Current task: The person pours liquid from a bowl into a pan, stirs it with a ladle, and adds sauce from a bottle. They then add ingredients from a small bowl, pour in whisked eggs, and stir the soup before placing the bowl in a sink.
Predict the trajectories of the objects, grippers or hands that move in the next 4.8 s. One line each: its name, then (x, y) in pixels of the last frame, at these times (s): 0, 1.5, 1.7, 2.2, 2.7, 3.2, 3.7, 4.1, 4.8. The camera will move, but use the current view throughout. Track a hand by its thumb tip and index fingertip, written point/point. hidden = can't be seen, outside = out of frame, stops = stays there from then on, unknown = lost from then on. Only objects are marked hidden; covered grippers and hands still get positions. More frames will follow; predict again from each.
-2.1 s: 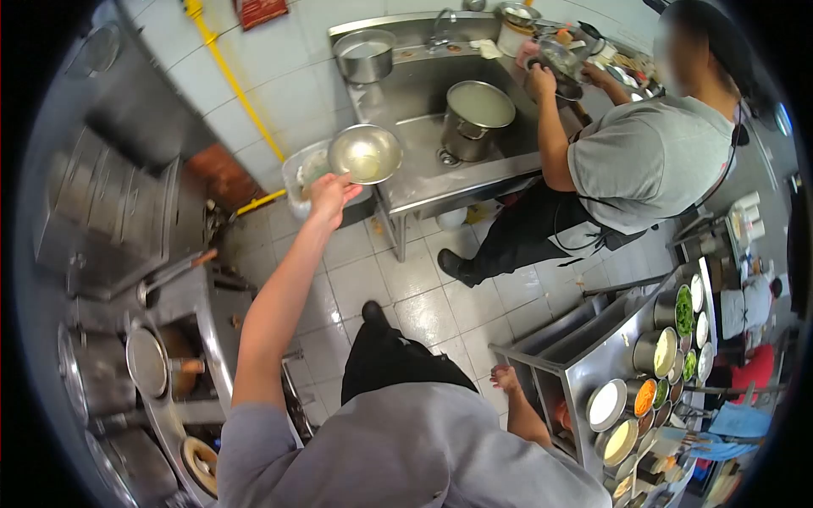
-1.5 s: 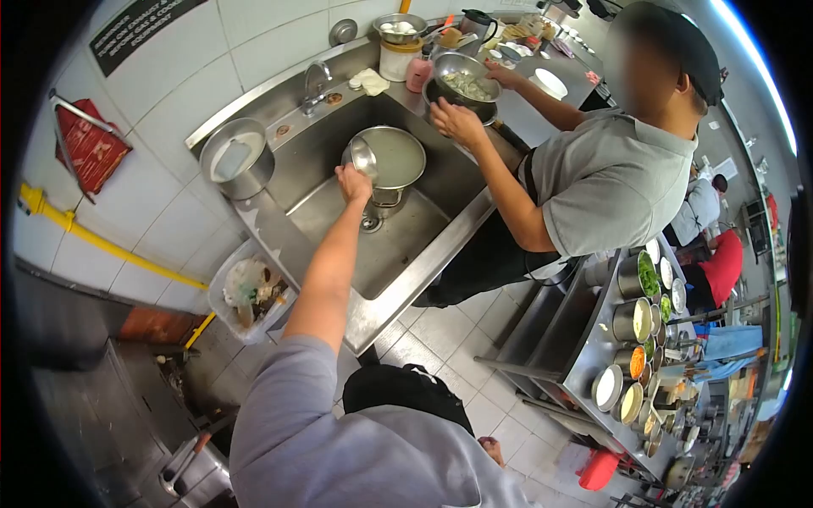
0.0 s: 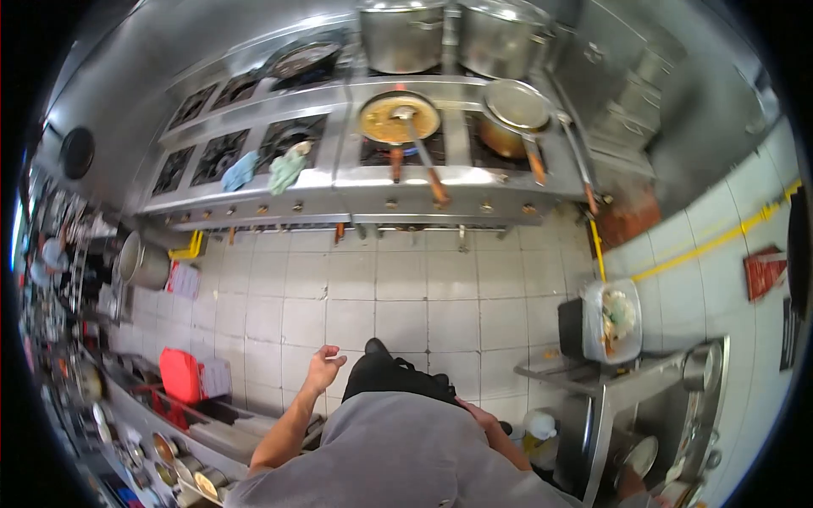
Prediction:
long steel ladle with wooden handle: (420, 150) (420, 150) (420, 150) (420, 150) (420, 150) (420, 150) (419, 146) (429, 152) (452, 151)
left hand: (346, 359)/(338, 352) outside outside unknown
right hand: (458, 399)/(449, 402) (358, 359)/(360, 358) (334, 373)/(337, 371) (304, 420)/(309, 416) (319, 381)/(325, 374) (405, 356)/(413, 358) (416, 184)/(420, 170) (417, 164)/(426, 159) (438, 150)/(448, 158)

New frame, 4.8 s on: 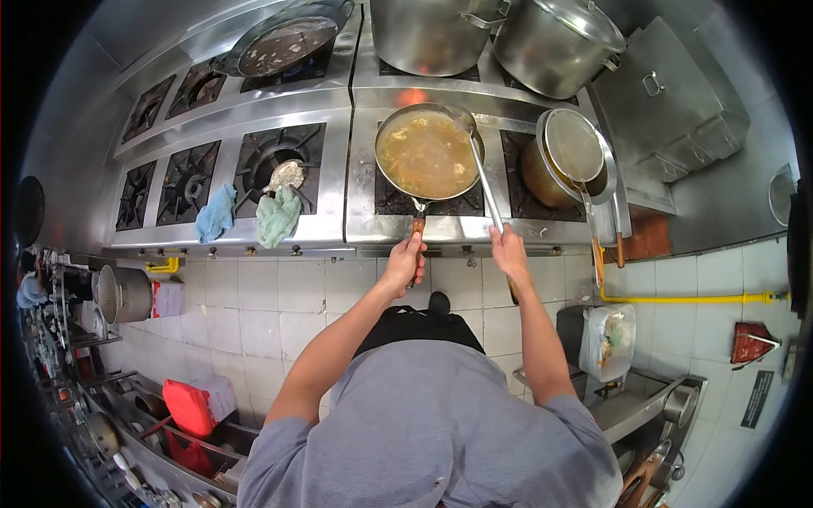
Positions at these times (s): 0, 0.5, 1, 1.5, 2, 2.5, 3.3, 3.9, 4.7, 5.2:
long steel ladle with wooden handle: (488, 190) (485, 172) (512, 197) (474, 198) (469, 212) (493, 224) (482, 193) (491, 228) (486, 220) (493, 206)
right hand: (493, 228)/(500, 233) (500, 194)/(510, 198) (547, 225)/(558, 216) (482, 223)/(484, 237) (489, 248)/(487, 266) (531, 264)/(540, 269) (507, 233)/(519, 235) (511, 246)/(503, 262) (479, 271)/(486, 276) (490, 250)/(497, 253)

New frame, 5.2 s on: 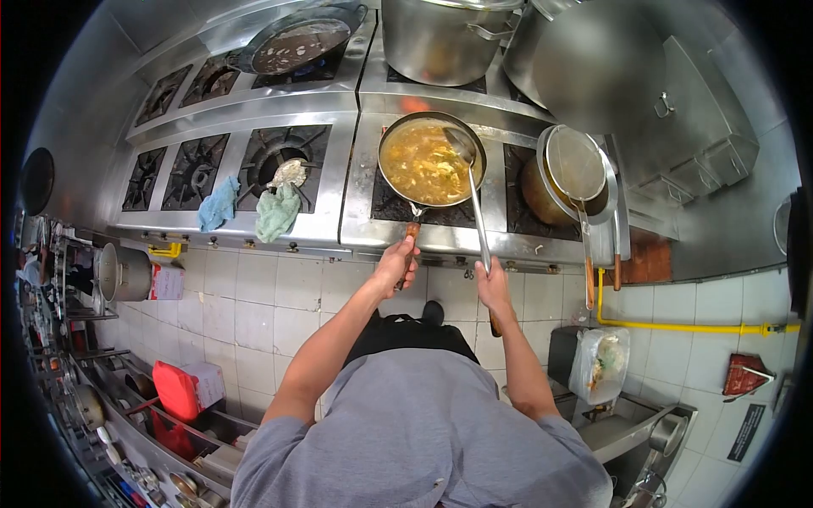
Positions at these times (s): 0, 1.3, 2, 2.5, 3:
long steel ladle with wooden handle: (479, 218) (509, 211) (456, 234) (472, 227) (470, 225)
right hand: (480, 263)/(487, 266) (541, 257)/(551, 246) (474, 263)/(469, 274) (465, 277)/(473, 277) (459, 277)/(465, 280)

